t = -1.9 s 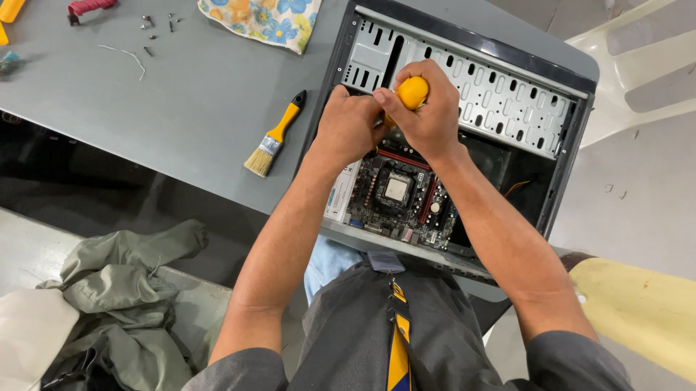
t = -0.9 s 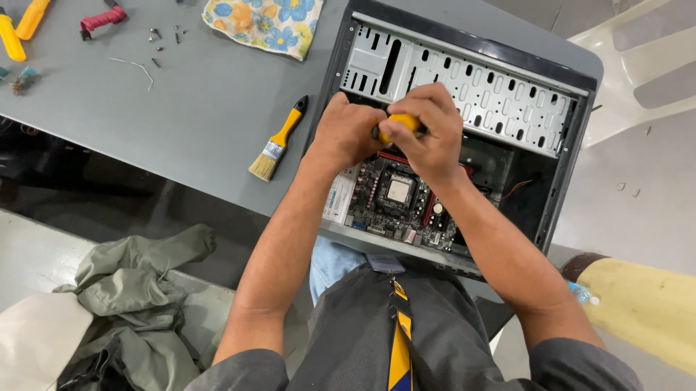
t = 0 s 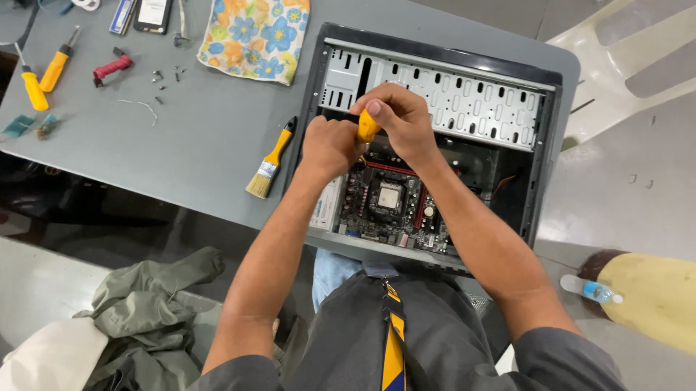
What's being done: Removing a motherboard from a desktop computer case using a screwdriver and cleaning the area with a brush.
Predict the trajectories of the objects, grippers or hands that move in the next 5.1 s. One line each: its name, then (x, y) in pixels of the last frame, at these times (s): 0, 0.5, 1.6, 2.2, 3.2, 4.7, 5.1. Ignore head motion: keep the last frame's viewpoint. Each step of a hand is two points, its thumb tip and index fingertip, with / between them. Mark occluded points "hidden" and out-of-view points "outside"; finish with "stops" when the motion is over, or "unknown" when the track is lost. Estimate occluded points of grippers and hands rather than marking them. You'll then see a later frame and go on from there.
long yellow-handled screwdriver: (368, 128) (371, 129) (376, 128) (376, 122) (384, 132) (384, 125) (380, 128)
right hand: (368, 100)/(358, 106) (367, 102)/(375, 104) (360, 116)/(372, 102) (360, 114)/(373, 95) (356, 123)/(380, 95) (364, 113)/(377, 105) (360, 112)/(372, 105)

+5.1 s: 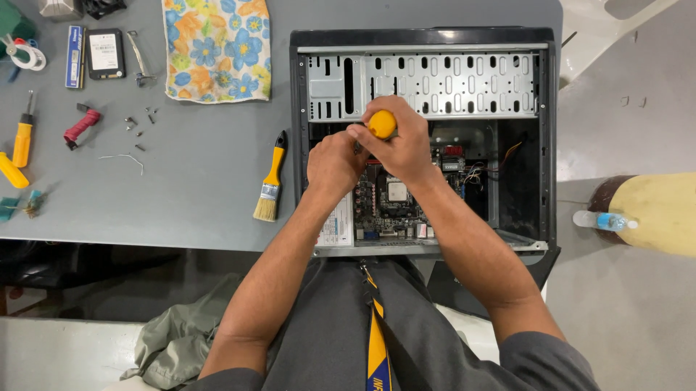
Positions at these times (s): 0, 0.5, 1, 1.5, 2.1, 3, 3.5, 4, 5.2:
right hand: (357, 121)/(368, 111) (357, 120)/(370, 110) (357, 119)/(369, 110) (351, 120)/(370, 110) (350, 115)/(371, 106) (343, 120)/(365, 110) (345, 117)/(367, 108) (339, 128)/(365, 111) (359, 124)/(372, 103)

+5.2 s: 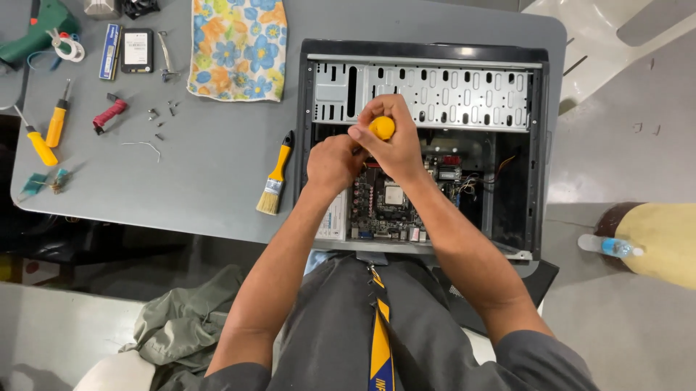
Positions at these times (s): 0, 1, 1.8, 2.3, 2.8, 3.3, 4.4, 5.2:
long yellow-handled screwdriver: (377, 131) (372, 123) (364, 136) (364, 139) (377, 137) (440, 132) (440, 194) (335, 172)
left hand: (361, 152)/(359, 157) (315, 123)/(328, 119) (313, 125)/(325, 127) (316, 126)/(327, 129) (317, 127)/(327, 129) (327, 147)/(352, 162) (183, 127)/(187, 132) (288, 198)/(303, 180)
right hand: (351, 127)/(365, 110) (352, 106)/(367, 104) (337, 135)/(352, 132) (338, 136)/(351, 131) (353, 128)/(368, 124) (449, 98)/(453, 87) (480, 159)/(469, 162) (365, 143)/(354, 142)

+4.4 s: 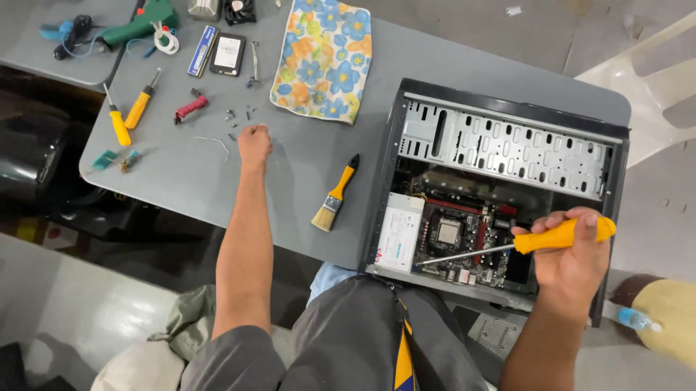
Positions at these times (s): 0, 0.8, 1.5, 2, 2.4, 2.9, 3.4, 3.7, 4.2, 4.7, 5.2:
long yellow-handled screwdriver: (533, 242) (444, 203) (314, 156) (313, 162) stops
black and red motherboard: (462, 237) (462, 237) (462, 237) (462, 237) (470, 237) (468, 228) (467, 226) (467, 232) (471, 230) (482, 225) (487, 231)
left hand: (263, 128)/(266, 133) (385, 219)/(396, 203) (305, 179)/(300, 179) (381, 202)/(366, 186) (392, 211)/(372, 191) (396, 209)/(379, 188) (442, 192)/(439, 193) (434, 194)/(433, 199) (424, 195)/(425, 195) (426, 182)/(418, 181) (464, 189)/(458, 186)
right hand: (590, 218)/(570, 217) (488, 184)/(470, 180) (540, 254)/(556, 249) (457, 219)/(465, 198) (458, 223)/(466, 182) (456, 215)/(461, 182) (459, 217)/(466, 193) (458, 214)/(468, 196) (463, 215)/(466, 190) (476, 217)/(483, 186) (501, 232)/(520, 206)

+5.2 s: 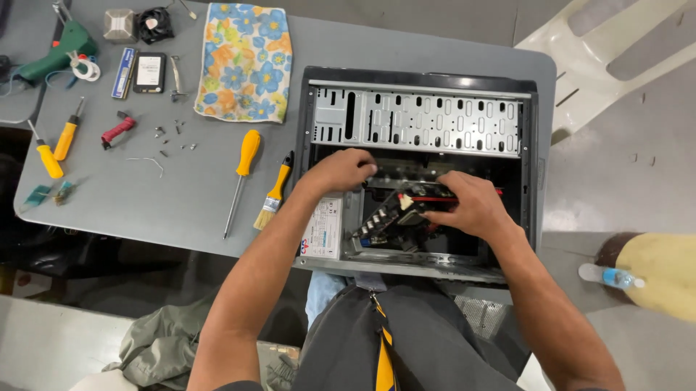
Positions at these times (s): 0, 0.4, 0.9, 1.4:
black and red motherboard: (413, 213) (434, 204) (380, 178) (189, 61)
left hand: (376, 174)/(376, 173) (430, 241)/(421, 193) (344, 205)/(352, 199) (133, 89)/(145, 86)
right hand: (425, 212)/(440, 183) (452, 204)/(472, 170) (419, 190)/(445, 110) (499, 217)/(526, 233)

